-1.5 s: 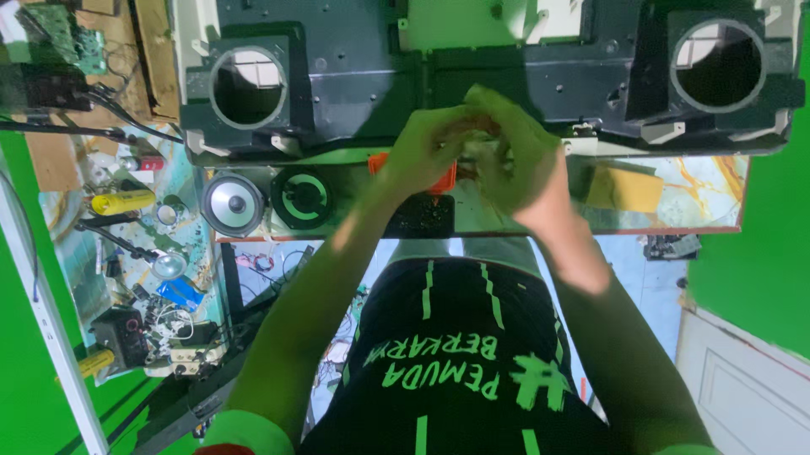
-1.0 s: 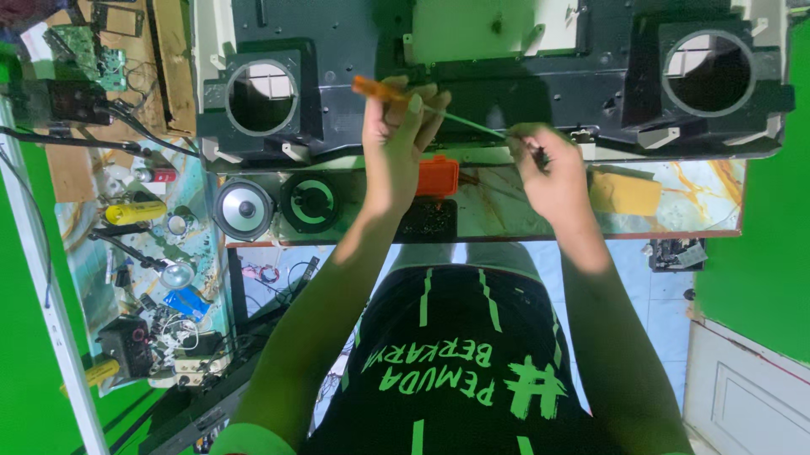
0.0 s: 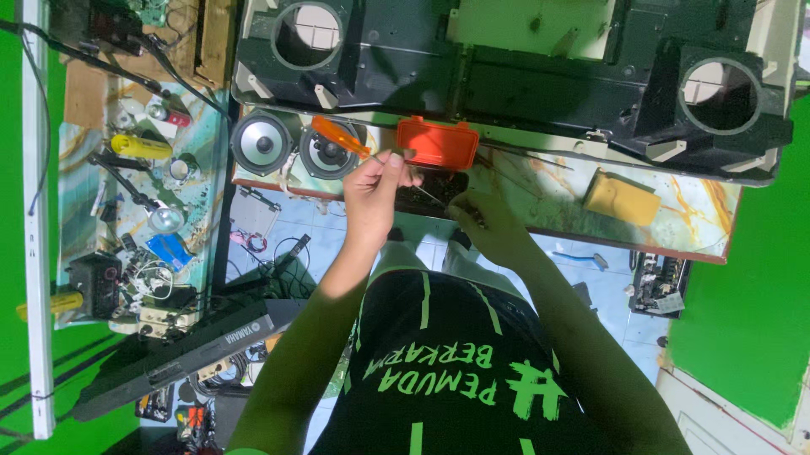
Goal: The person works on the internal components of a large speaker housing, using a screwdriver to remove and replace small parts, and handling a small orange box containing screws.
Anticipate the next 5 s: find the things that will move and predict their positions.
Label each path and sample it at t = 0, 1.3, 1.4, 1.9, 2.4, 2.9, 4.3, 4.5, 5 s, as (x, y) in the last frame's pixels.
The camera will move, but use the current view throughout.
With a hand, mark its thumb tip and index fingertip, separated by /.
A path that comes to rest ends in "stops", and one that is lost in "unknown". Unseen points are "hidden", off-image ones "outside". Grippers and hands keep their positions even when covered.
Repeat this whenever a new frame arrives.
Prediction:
orange-handled screwdriver: (373, 158) (460, 167) (458, 166) (454, 162) (454, 158) (473, 146) (524, 75) (522, 80) (513, 98)
left hand: (396, 154)/(408, 164) (460, 172)/(459, 164) (458, 171)/(457, 168) (452, 169)/(452, 169) (453, 166)/(456, 165) (483, 158)/(481, 162) (535, 75)/(532, 97) (531, 79)/(524, 103) (519, 96)/(513, 116)
right hand: (455, 211)/(453, 207) (479, 174)/(479, 180) (477, 175)/(477, 180) (474, 178)/(472, 176) (471, 173)/(475, 165) (488, 162)/(487, 151) (542, 80)/(540, 77) (540, 82)/(540, 82) (537, 97)/(539, 97)

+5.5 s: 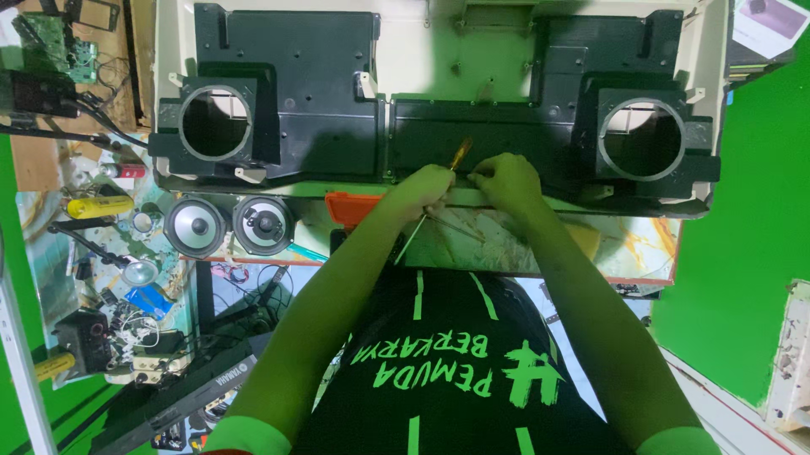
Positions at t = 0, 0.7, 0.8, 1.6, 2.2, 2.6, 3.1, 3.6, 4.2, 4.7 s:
orange-handled screwdriver: (442, 186) (452, 185) (451, 182) (449, 182) (440, 174) (445, 173) (443, 174) (443, 171) (443, 171) (453, 156)
left hand: (456, 176)/(454, 184) (461, 183)/(460, 189) (460, 182)/(460, 189) (457, 178)/(461, 183) (446, 172)/(458, 176) (449, 171)/(454, 182) (448, 169)/(454, 171) (448, 169)/(457, 171) (451, 166)/(458, 165) (456, 159)/(462, 165)
right hand: (471, 177)/(477, 173) (470, 178)/(473, 172) (470, 177)/(474, 171) (467, 175)/(484, 172) (471, 171)/(483, 165) (473, 201)/(476, 176) (464, 201)/(471, 173) (464, 202)/(473, 173) (462, 197)/(471, 170) (471, 201)/(470, 180)

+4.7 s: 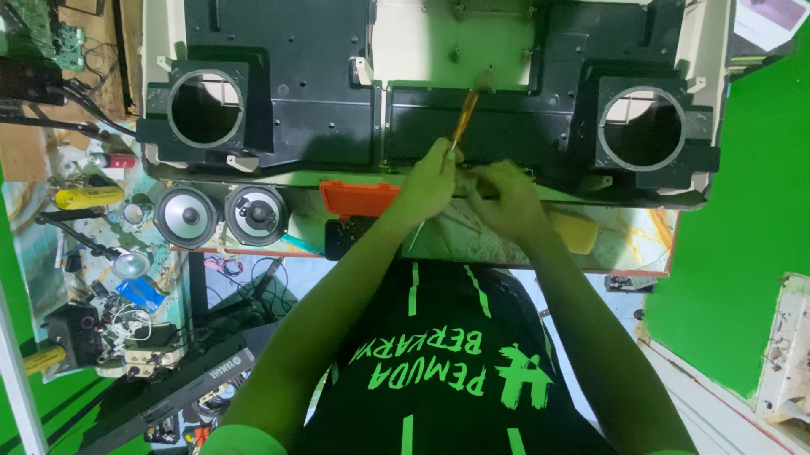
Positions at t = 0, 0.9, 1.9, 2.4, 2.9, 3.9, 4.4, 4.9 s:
orange-handled screwdriver: (451, 149) (566, 181) (524, 160) (532, 163) (501, 163) (494, 162) (497, 158) (504, 157)
left hand: (454, 152)/(460, 159) (451, 175)/(452, 167) (457, 173)/(455, 166) (456, 174)/(454, 165) (456, 174)/(453, 166) (499, 172)/(509, 153) (494, 170)/(505, 154) (497, 172)/(504, 138)
right hand: (469, 195)/(468, 174) (494, 170)/(492, 163) (484, 165)/(481, 158) (486, 168)/(482, 161) (479, 171)/(477, 161) (497, 170)/(490, 160) (511, 178)/(506, 138) (513, 172)/(510, 148)

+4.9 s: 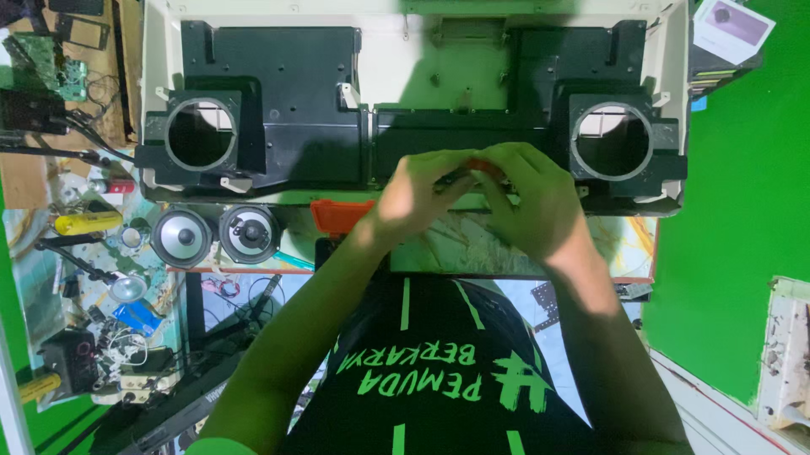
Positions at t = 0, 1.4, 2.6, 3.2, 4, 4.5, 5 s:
orange-handled screwdriver: (477, 169) (476, 172) (474, 174) (471, 175) (463, 184) stops
left hand: (473, 184)/(478, 152) (475, 188)/(479, 165) (469, 189)/(476, 162) (474, 181)/(471, 156) (461, 186)/(463, 176) (463, 185)/(466, 166) (462, 186)/(470, 175)
right hand: (485, 182)/(480, 160) (474, 179)/(475, 162) (463, 180)/(471, 166) (469, 183)/(467, 164) (454, 186)/(447, 169) (459, 177)/(450, 163) (464, 184)/(457, 161)

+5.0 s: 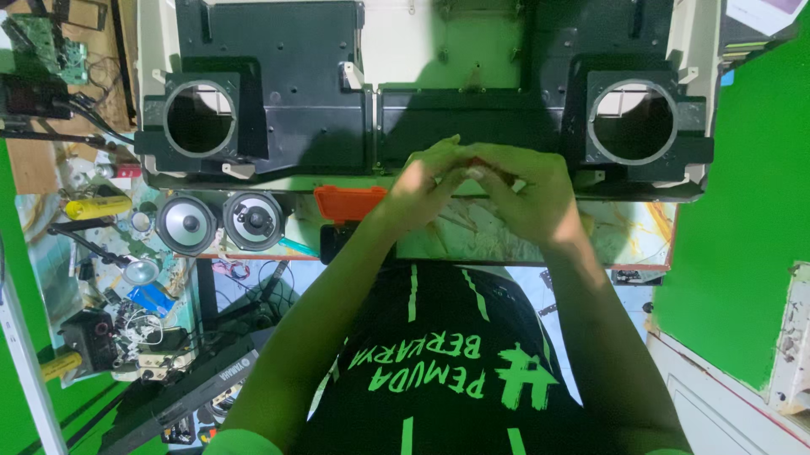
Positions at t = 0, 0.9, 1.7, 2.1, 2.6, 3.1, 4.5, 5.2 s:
orange-handled screwdriver: (472, 164) (475, 161) (483, 165) (482, 158) (474, 155) (444, 146) (390, 163) (396, 201)
left hand: (472, 172)/(481, 160) (476, 177)/(480, 155) (478, 174)/(488, 157) (478, 168)/(487, 151) (473, 167)/(488, 148) (453, 153)/(461, 140) (394, 200)/(394, 197) (392, 230)/(381, 220)
right hand: (474, 171)/(467, 146) (480, 165)/(474, 145) (477, 169)/(481, 153) (483, 167)/(478, 145) (468, 155)/(472, 142) (472, 167)/(475, 135) (419, 214)/(416, 206) (428, 231)/(427, 216)

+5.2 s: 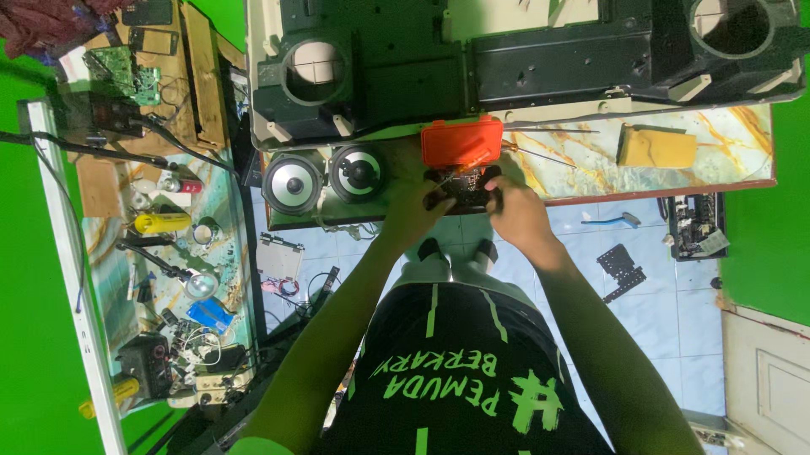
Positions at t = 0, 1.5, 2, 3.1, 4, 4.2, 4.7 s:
orange-handled screwdriver: (453, 173) (474, 173) (475, 169) (476, 149) (501, 96) (494, 94) (507, 118)
left hand: (453, 203)/(439, 196) (482, 210)/(462, 181) (473, 185)/(469, 183) (472, 168)/(474, 172) (501, 116)/(496, 124) (495, 113)/(497, 118) (514, 122)/(523, 129)
right hand: (491, 199)/(488, 184) (496, 187)/(496, 185) (491, 185)/(493, 179) (484, 179)/(482, 167) (531, 114)/(526, 105) (553, 93)/(551, 85) (544, 115)/(545, 109)

